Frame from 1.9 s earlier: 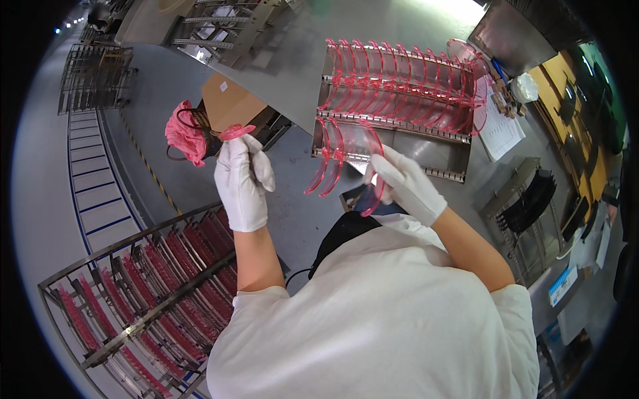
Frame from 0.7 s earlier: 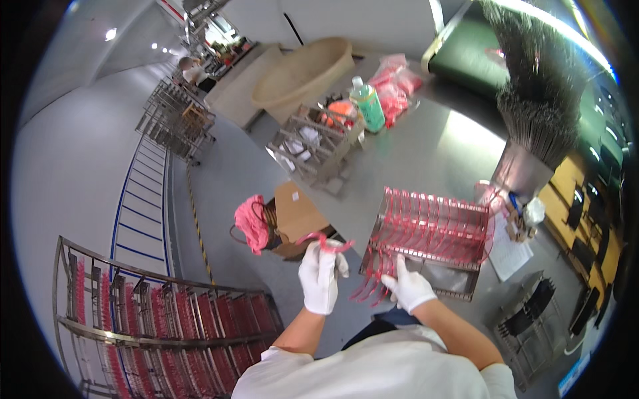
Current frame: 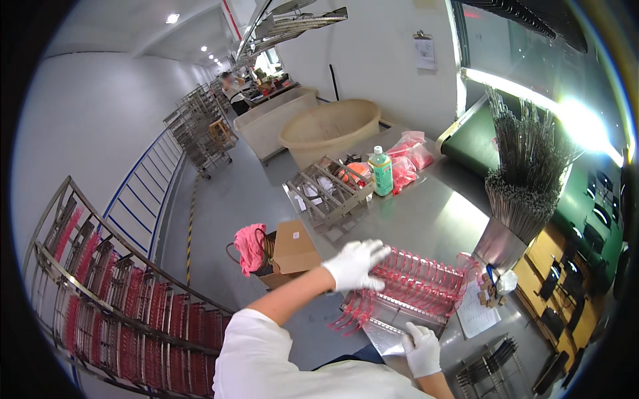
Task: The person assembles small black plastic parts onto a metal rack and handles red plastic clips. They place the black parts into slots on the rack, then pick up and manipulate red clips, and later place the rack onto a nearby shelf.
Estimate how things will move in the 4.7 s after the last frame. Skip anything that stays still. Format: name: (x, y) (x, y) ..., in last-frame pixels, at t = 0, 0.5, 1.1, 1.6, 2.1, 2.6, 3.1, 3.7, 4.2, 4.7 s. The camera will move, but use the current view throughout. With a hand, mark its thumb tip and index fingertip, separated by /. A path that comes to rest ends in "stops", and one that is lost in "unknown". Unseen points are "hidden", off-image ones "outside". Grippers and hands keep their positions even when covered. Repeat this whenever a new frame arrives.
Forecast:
metal rack of red lenses: (407, 293) (410, 295) (430, 284) (417, 286) stops
black cross-and-ring sprue: hidden hidden (601, 258) (601, 258) (580, 270) (598, 318) hidden (586, 323) hidden (558, 369)
black tinted visor lens: hidden hidden hidden hidden hidden (527, 349) (533, 394) (548, 392) (533, 394) hidden
black tinted visor lens: hidden hidden hidden hidden hidden (534, 293) (534, 307) (552, 305) (530, 308) hidden
left hand: (381, 285)/(388, 245) (385, 292)/(393, 262) (454, 310)/(467, 288) (465, 366)/(479, 346) (457, 361)/(474, 342) (497, 331)/(517, 301) unknown
right hand: (405, 336)/(410, 325) (400, 339)/(404, 329) (452, 342)/(454, 332) (575, 306)/(579, 284) (564, 303)/(570, 285) (536, 368)/(551, 341) outside/(541, 381) unknown

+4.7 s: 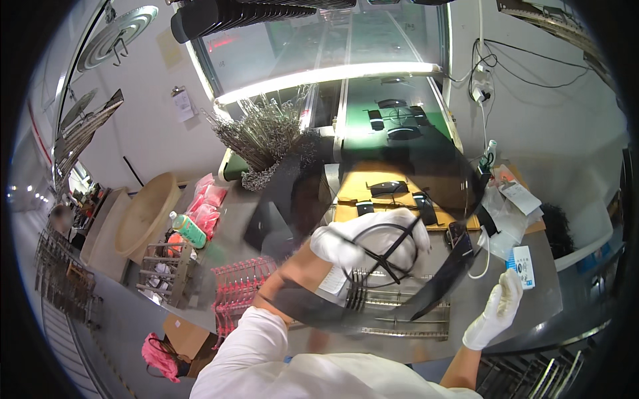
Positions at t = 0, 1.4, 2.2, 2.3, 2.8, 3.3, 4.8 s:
black cross-and-ring sprue: (380, 260) (241, 180) (324, 241) (333, 251) (341, 268) (315, 239) (324, 282)
black tinted visor lens: hidden hidden (305, 309) (306, 311) (316, 321) (284, 308) (271, 323)
black tinted visor lens: hidden hidden (393, 209) (399, 214) (413, 228) (384, 208) (393, 264)
black tinted visor lens: hidden (324, 133) (286, 139) (292, 148) (324, 163) (274, 130) (306, 170)
black tinted visor lens: hidden (175, 227) (218, 244) (225, 251) (237, 266) (204, 238) (207, 248)
left hand: (390, 241)/(425, 239) (230, 186)/(207, 184) (268, 244)/(278, 230) (275, 250)/(292, 222) (290, 257)/(318, 241) (262, 243)/(273, 187) (256, 305)/(336, 258)
right hand: (497, 292)/(507, 274) (483, 284)/(490, 267) (480, 285)/(486, 268) stops

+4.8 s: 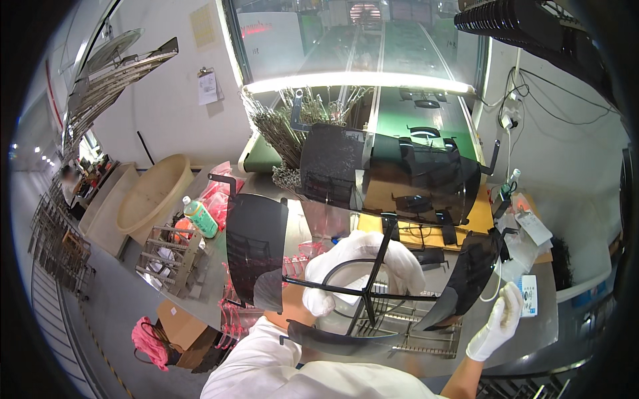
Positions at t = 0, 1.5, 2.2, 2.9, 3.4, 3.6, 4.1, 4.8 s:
black cross-and-ring sprue: (365, 293) (398, 264) (397, 260) (340, 256) (361, 271) (372, 291) (339, 274) (357, 317)
black tinted visor lens: (341, 341) (344, 337) (391, 287) (388, 310) stops
black tinted visor lens: (469, 277) (476, 252) (402, 230) (370, 220) (397, 248) (401, 292) (403, 308) (400, 308)
black tinted visor lens: (389, 175) (406, 133) (340, 171) (303, 194) (342, 205) (374, 216) (356, 212) (398, 270)
black tinted visor lens: (256, 249) (273, 227) (283, 272) (291, 305) (303, 295) (315, 271) (285, 252) (322, 256)
left hand: (309, 318)/(411, 270) (403, 248)/(440, 218) (406, 271)/(409, 237) (337, 264)/(334, 218) (356, 280)/(367, 241) (357, 297)/(386, 267) (309, 262)/(353, 249) (332, 288)/(367, 303)

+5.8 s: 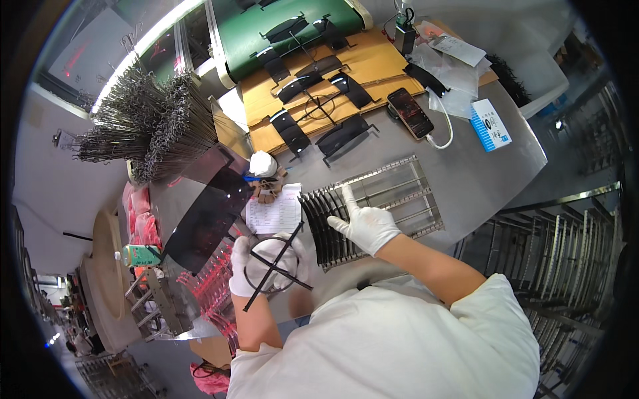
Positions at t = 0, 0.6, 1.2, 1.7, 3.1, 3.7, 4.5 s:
black cross-and-ring sprue: (273, 266) (293, 295) (273, 271) (157, 177) hidden hidden hidden
black tinted visor lens: (208, 219) (290, 227) (349, 219) (346, 214) hidden hidden hidden
black sprue with four tinted lenses: (302, 47) (302, 47) (302, 47) (302, 47) (311, 19) (305, 170) (241, 267)
left hand: (232, 239)/(300, 249) (310, 280)/(306, 297) (241, 229)/(298, 241) (157, 195)/(170, 143) (374, 227)/(356, 190) (292, 194)/(272, 154) (279, 243)/(241, 190)
right hand: (332, 220)/(349, 187) (325, 237)/(310, 184) (343, 219)/(352, 203) (332, 224)/(352, 183) (321, 61)/(316, 53) (366, 230)/(333, 215) (346, 249)/(326, 199)

